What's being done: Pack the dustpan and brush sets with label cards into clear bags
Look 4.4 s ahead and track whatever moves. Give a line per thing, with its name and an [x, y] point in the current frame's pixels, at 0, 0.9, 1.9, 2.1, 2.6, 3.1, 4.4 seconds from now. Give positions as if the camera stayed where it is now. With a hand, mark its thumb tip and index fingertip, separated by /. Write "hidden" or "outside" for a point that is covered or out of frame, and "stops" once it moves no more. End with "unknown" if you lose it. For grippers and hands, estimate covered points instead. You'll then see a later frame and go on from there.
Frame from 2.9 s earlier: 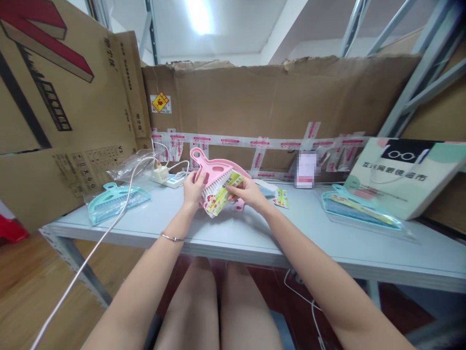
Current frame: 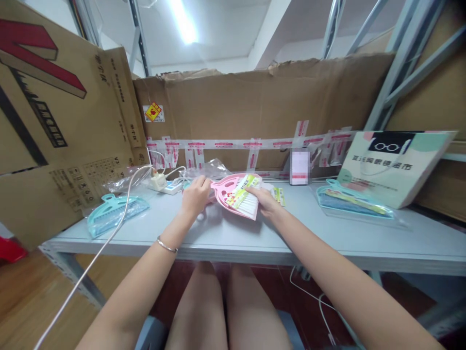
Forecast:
pink dustpan and brush set: [236, 193] hidden [224, 191] [224, 192] [224, 192] [222, 190] [225, 183]
yellow-green label card: [243, 191] hidden [226, 190] [226, 192] [227, 188] [224, 183] [230, 187]
clear plastic bag: [213, 177] [224, 175] [223, 188] [223, 190] [224, 193] [224, 192] [225, 185]
left hand: [208, 185]/[209, 188] [216, 181]/[211, 174] [216, 199]/[218, 197] [214, 200]/[215, 201] [220, 207]/[219, 200] [211, 201]/[208, 203] [211, 198]/[205, 190]

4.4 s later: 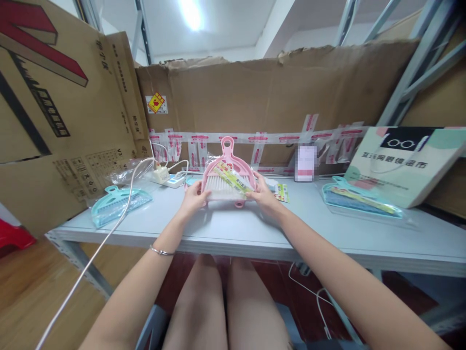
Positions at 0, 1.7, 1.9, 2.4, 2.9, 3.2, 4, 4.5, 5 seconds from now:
pink dustpan and brush set: [228, 177] hidden [357, 193] stops
yellow-green label card: [234, 181] hidden [363, 194] stops
clear plastic bag: [228, 179] hidden [358, 196] stops
teal dustpan: [191, 182] [191, 182] [191, 182] [198, 185] [189, 163] [221, 176] [233, 186] [231, 179] [232, 181]
teal brush with blue bristles: hidden [252, 186] [252, 186] [252, 186] [252, 186] [252, 186] hidden hidden [300, 156]
left hand: [213, 192]/[208, 183] [200, 182]/[199, 181] [189, 183]/[190, 181] [197, 191]/[192, 191] [155, 148]/[149, 141] [199, 132]/[208, 129] [224, 176]/[228, 171] [218, 169]/[220, 163] [220, 172]/[223, 164]

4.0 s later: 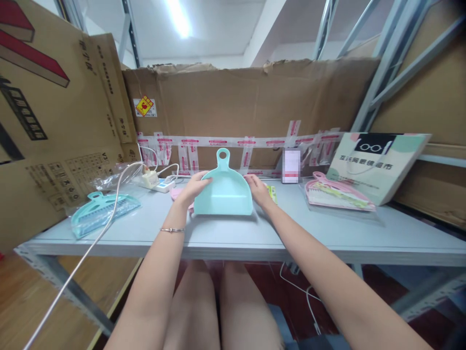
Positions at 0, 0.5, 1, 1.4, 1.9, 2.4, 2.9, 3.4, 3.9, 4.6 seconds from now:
teal brush with blue bristles: hidden hidden [286, 160] [231, 184] [221, 189] [222, 193] [220, 194] [220, 195] [220, 192] [223, 187]
yellow-green label card: [272, 193] [272, 193] [272, 193] [272, 193] [272, 193] [272, 193] [272, 193] [268, 197] [266, 186] [222, 192]
left hand: [214, 181]/[218, 176] [209, 174]/[210, 168] [210, 177]/[213, 168] [212, 179]/[217, 170] [219, 174]/[221, 171] [221, 176]/[220, 181] [220, 179]/[215, 187] [218, 179]/[213, 187] [216, 177]/[214, 182] [215, 172]/[214, 178]
right hand: [247, 177]/[240, 181] [239, 194]/[240, 193] [304, 163]/[291, 162] [246, 175]/[243, 175] [233, 178]/[230, 178] [221, 169]/[224, 171] [222, 169]/[224, 172] [267, 190]/[275, 188] [264, 179]/[270, 173] [223, 191]/[237, 176]

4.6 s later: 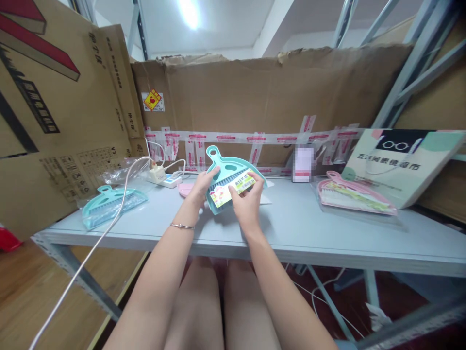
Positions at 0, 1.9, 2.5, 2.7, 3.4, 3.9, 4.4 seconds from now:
teal dustpan: [232, 182] [237, 189] [242, 203] [242, 211] [237, 206] [226, 213] [231, 202]
teal brush with blue bristles: [232, 183] [238, 190] [244, 203] [244, 211] [238, 207] [228, 214] [232, 203]
yellow-green label card: [233, 189] [240, 188] [251, 200] [250, 209] [242, 207] [220, 218] [232, 206]
clear plastic bag: [120, 175] [123, 172] [172, 128] [215, 167] [232, 176] [227, 189] [229, 190]
left hand: [223, 168]/[222, 174] [138, 177]/[128, 176] [173, 143]/[174, 143] [202, 159]/[202, 162] [218, 188]/[212, 192] [229, 191]/[221, 197] [198, 185]/[200, 177]
right hand: [232, 188]/[246, 172] [246, 187]/[251, 183] [254, 196]/[255, 191] [253, 204]/[253, 200] [244, 206]/[246, 202] [226, 209]/[229, 200] [239, 204]/[241, 201]

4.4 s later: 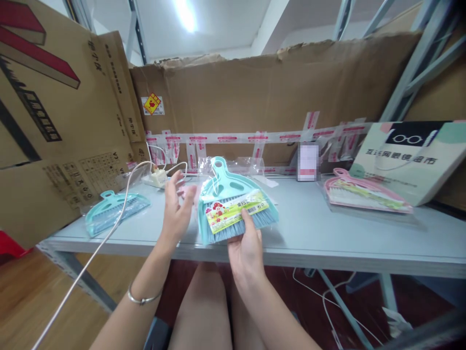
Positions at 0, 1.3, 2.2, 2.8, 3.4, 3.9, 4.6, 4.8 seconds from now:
teal dustpan: [234, 205] [230, 204] [229, 202] [229, 196] [233, 191] [231, 182] [230, 188] [225, 188]
teal brush with blue bristles: [235, 206] [230, 205] [229, 203] [229, 197] [232, 191] [231, 183] [230, 189] [225, 189]
yellow-green label card: [236, 211] [228, 204] [229, 202] [229, 196] [230, 195] [226, 196] [228, 203] [222, 203]
clear plastic bag: [232, 193] [231, 204] [229, 208] [229, 197] [233, 191] [231, 185] [230, 190] [226, 190]
left hand: [200, 188]/[202, 180] [215, 215]/[217, 213] [208, 209]/[211, 219] [211, 208]/[209, 208] [211, 207]/[206, 213] [209, 207]/[195, 213] [199, 206]/[198, 201] [195, 206]/[192, 201]
right hand: [243, 207]/[245, 203] [237, 207]/[236, 196] [254, 216]/[247, 213] [261, 211]/[261, 210] [248, 204]/[263, 186] [248, 201]/[257, 189] [260, 199]/[255, 199] [248, 203]/[251, 203]

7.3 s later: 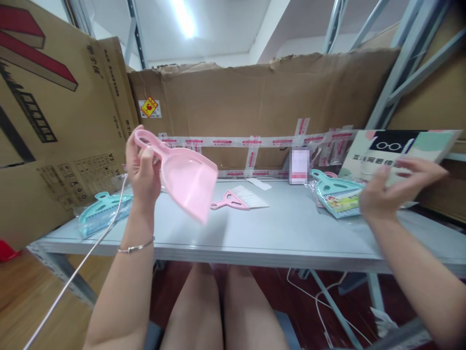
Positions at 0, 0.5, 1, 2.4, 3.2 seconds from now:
pink dustpan: [187, 180] [227, 192] [218, 179] [221, 213] [230, 215]
pink brush with white bristles: [238, 199] hidden hidden [236, 208] [230, 207]
left hand: [155, 148]/[147, 130] [217, 158]/[227, 150] [207, 172]/[209, 168] [222, 189]/[228, 188] [225, 193]/[228, 187]
right hand: [378, 166]/[391, 152] [245, 189]/[246, 188] unknown

